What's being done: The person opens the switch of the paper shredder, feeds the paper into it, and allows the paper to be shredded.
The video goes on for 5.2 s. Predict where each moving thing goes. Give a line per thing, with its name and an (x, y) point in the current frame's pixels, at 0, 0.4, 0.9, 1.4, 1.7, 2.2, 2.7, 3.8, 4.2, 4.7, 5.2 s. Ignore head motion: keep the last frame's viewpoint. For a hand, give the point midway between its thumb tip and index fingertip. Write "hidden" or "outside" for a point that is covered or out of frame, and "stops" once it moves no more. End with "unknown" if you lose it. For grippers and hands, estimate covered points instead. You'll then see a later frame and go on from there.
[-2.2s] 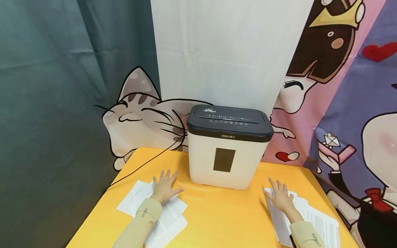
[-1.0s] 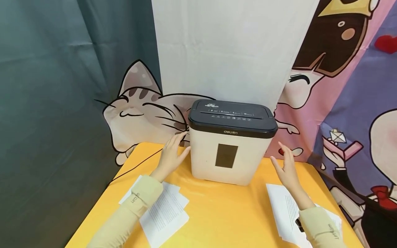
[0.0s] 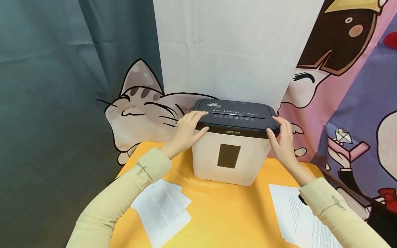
left hand: (208, 120) (212, 107) (218, 109) (218, 110) (220, 108) (215, 109) stops
right hand: (271, 124) (263, 114) (259, 112) (257, 114) unknown

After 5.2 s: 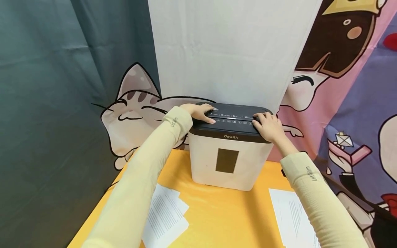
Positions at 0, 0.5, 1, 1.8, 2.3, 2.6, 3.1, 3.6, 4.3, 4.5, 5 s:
left hand: (214, 114) (213, 113) (211, 115) (198, 126) (183, 144) (174, 155) (164, 177) (153, 189) (149, 198) (147, 199) (146, 202)
right hand: (254, 117) (255, 118) (256, 118) (264, 124) (259, 137) (251, 153) (229, 185) (200, 212) (190, 223) (191, 223) (187, 224)

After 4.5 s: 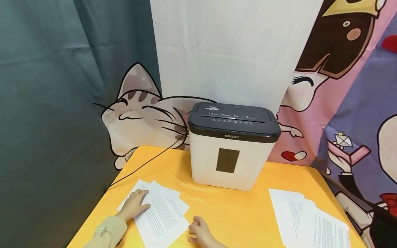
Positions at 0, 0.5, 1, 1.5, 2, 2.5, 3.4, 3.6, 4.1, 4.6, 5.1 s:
bunch of printed white paper sheets: (160, 216) (159, 216) (158, 216) (156, 215) (157, 213) (162, 214) (178, 211) (180, 210) (186, 209) (198, 206) (206, 204)
left hand: (147, 199) (146, 202) (144, 201) (139, 202) (140, 199) (143, 197) (158, 198) (160, 199) (165, 202) (174, 202) (183, 199)

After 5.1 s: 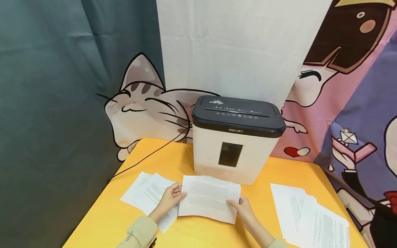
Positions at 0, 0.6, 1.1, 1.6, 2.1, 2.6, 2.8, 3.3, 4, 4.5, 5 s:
bunch of printed white paper sheets: (209, 198) (217, 198) (220, 197) (221, 192) (228, 182) (232, 167) (233, 162) (236, 142) (239, 111) (241, 95) (240, 92)
left hand: (186, 192) (194, 188) (194, 192) (193, 187) (200, 176) (201, 160) (200, 154) (200, 136) (204, 101) (207, 86) (206, 85)
right hand: (227, 198) (238, 196) (242, 195) (246, 191) (255, 182) (260, 169) (261, 163) (266, 143) (274, 112) (273, 95) (272, 92)

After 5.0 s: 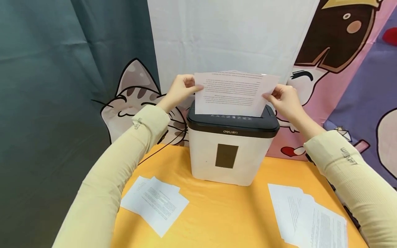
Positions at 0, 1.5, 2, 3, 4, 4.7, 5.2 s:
bunch of printed white paper sheets: (232, 94) (235, 99) (235, 101) (234, 105) (232, 112) hidden hidden
left hand: (199, 88) (206, 94) (208, 97) (204, 104) (207, 107) (205, 106) (199, 107)
right hand: (263, 92) (263, 101) (262, 103) (259, 109) stops

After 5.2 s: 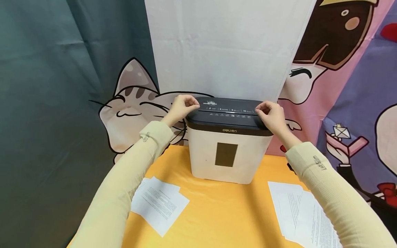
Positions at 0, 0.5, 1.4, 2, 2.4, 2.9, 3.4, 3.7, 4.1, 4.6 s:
left hand: (198, 106) (189, 112) (166, 135) (164, 154) (165, 168) (164, 178) (159, 185) (157, 190) (156, 191) (146, 193)
right hand: (257, 110) (257, 115) (252, 135) (240, 152) (229, 164) (220, 171) (208, 182) (200, 191) (193, 203) (189, 211)

